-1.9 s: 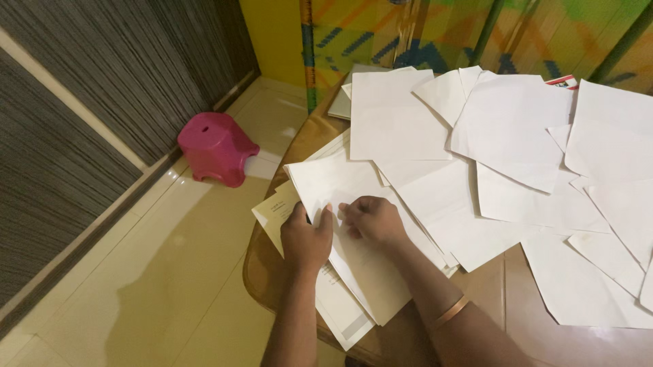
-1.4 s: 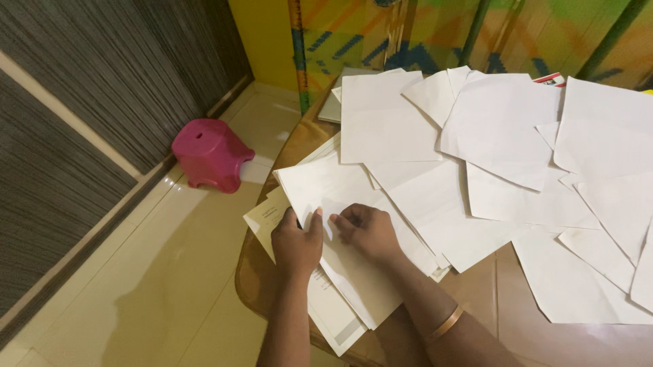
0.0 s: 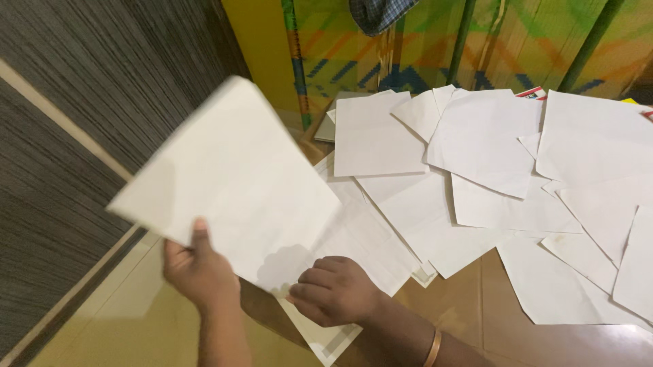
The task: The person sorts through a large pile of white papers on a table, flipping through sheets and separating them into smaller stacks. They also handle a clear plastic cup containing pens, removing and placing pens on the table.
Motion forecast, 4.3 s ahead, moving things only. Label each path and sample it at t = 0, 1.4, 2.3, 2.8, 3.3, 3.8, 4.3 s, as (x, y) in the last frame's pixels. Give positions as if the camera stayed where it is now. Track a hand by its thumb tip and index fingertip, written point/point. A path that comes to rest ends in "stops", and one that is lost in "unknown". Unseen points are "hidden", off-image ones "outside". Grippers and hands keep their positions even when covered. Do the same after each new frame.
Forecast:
stack of white papers: (230, 189) (524, 250) (526, 257) (525, 256) (524, 220) (523, 218) (527, 212)
white sheet with faint stamp: (230, 189) (524, 250) (526, 257) (525, 256) (524, 220) (523, 218) (527, 212)
left hand: (200, 222)/(198, 218) (471, 204)/(471, 194) (484, 220)/(472, 210) (493, 220)/(480, 206) (491, 184)/(480, 174) (485, 195)/(478, 174) (472, 189)/(452, 174)
right hand: (295, 295)/(300, 292) outside/(584, 206) (576, 234)/(572, 216) (565, 232)/(563, 217) (578, 207)/(575, 192) (568, 200)/(567, 185) (567, 193)/(568, 183)

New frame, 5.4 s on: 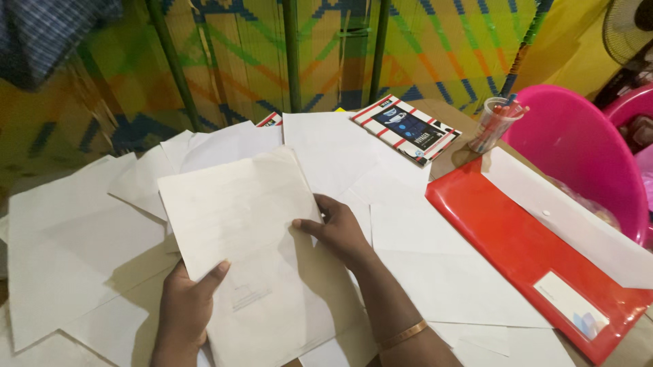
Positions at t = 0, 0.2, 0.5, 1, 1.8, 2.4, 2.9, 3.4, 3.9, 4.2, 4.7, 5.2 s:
stack of white papers: (260, 257) (251, 251) (250, 251) (255, 264) (259, 264) (259, 263) (258, 263) (263, 262) (259, 264) (250, 258) (256, 243) (271, 244)
white sheet with faint stamp: (260, 257) (251, 251) (252, 247) (265, 233) (336, 213) (352, 204) (361, 202) (375, 199) stops
creased white sheet: hidden hidden hidden (176, 217) (259, 261) (259, 259) (258, 258) (263, 259) (258, 260) (250, 254) (256, 243) (271, 241)
left hand: (226, 263)/(222, 250) (222, 261)/(214, 245) (221, 256)/(212, 243) (212, 251)/(209, 241) (222, 249)/(216, 243) (224, 249)/(213, 241) (225, 249)/(219, 242) (229, 250)/(223, 243) (225, 249)/(220, 236) (205, 251)/(202, 233) (220, 242)/(214, 217) (224, 246)/(228, 226)
right hand: (298, 226)/(304, 203) (297, 227)/(300, 201) (297, 225)/(300, 197) (312, 217)/(318, 190) (341, 206)/(360, 170) (320, 215)/(358, 180) (331, 206)/(356, 186) (316, 208)/(334, 176) (297, 223)/(302, 197) (294, 218)/(300, 202) (304, 219)/(301, 199) (309, 219)/(307, 203)

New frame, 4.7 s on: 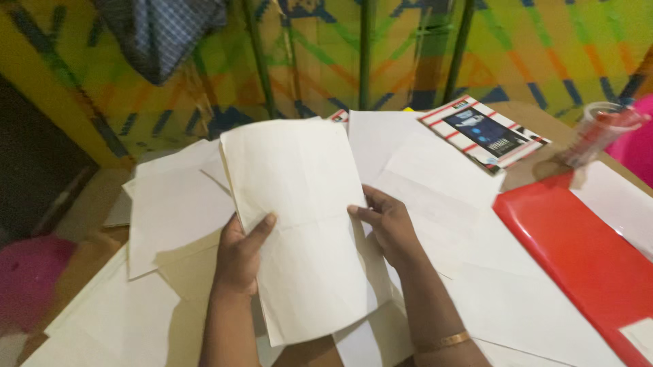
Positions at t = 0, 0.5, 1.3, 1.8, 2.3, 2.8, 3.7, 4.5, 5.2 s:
stack of white papers: (304, 224) (318, 227) (327, 250) (329, 252) (320, 246) stops
creased white sheet: (304, 224) (318, 225) (327, 246) (329, 248) (321, 243) stops
left hand: (273, 218)/(271, 196) (277, 223)/(282, 206) (286, 242)/(291, 219) (285, 244)/(287, 220) (290, 238)/(284, 225) (295, 226)/(288, 222) (295, 229)/(285, 220) (299, 227)/(283, 222) (301, 228)/(283, 224)
right hand: (351, 209)/(351, 190) (357, 209)/(357, 195) (372, 231)/(374, 212) (372, 234)/(376, 214) (360, 226)/(363, 203) (358, 224)/(364, 203) (361, 216)/(363, 203) (363, 215)/(366, 200) (365, 216)/(369, 202)

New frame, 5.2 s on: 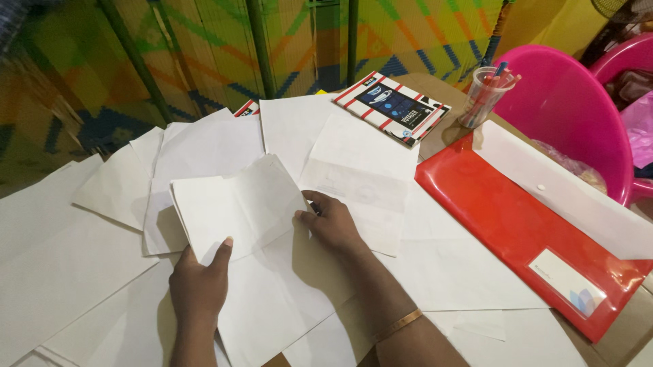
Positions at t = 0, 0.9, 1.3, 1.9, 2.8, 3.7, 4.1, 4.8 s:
stack of white papers: (260, 255) (262, 254) (266, 251) (232, 230) (219, 260) (237, 240) stops
creased white sheet: (260, 252) (260, 253) (265, 249) (234, 228) (256, 216) (330, 179) (343, 176) (345, 165)
left hand: (231, 244)/(209, 244) (220, 245)/(210, 241) (228, 244)/(214, 246) (196, 240)/(183, 237) (198, 242)/(187, 239) (203, 244)/(191, 241) stops
right hand: (299, 213)/(301, 197) (294, 212)/(300, 194) (295, 211)/(297, 197) (293, 220)/(303, 195) (328, 202)/(328, 190) (301, 209)/(328, 183) (306, 212)/(343, 176) (334, 210)/(335, 183)

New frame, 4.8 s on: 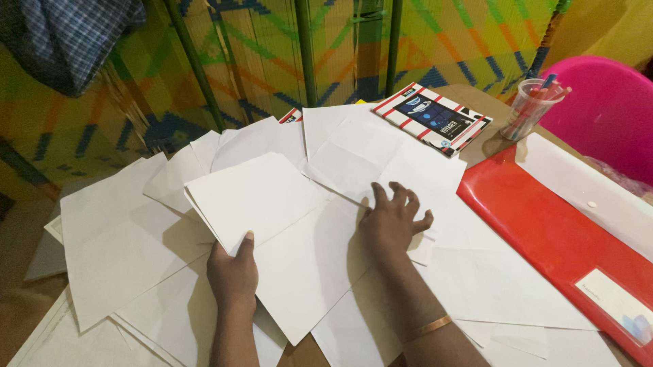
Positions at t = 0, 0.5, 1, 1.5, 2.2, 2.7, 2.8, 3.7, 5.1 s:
stack of white papers: (280, 236) (281, 237) (280, 236) (281, 239) (285, 243) (285, 238) (285, 240) (297, 244) (287, 235)
left hand: (250, 235)/(241, 233) (251, 235)/(243, 232) (251, 235)/(242, 232) (249, 236)/(241, 233) (254, 233)/(243, 230) (248, 233)/(243, 219) (247, 232)/(245, 217) (251, 234)/(244, 226) (255, 232)/(243, 222)
right hand: (371, 214)/(374, 188) (360, 207)/(370, 196) (356, 210)/(377, 190) (351, 208)/(382, 180) (332, 212)/(344, 184) (325, 215)/(340, 186) (319, 217)/(338, 176) (336, 218)/(348, 197) (337, 206)/(339, 186)

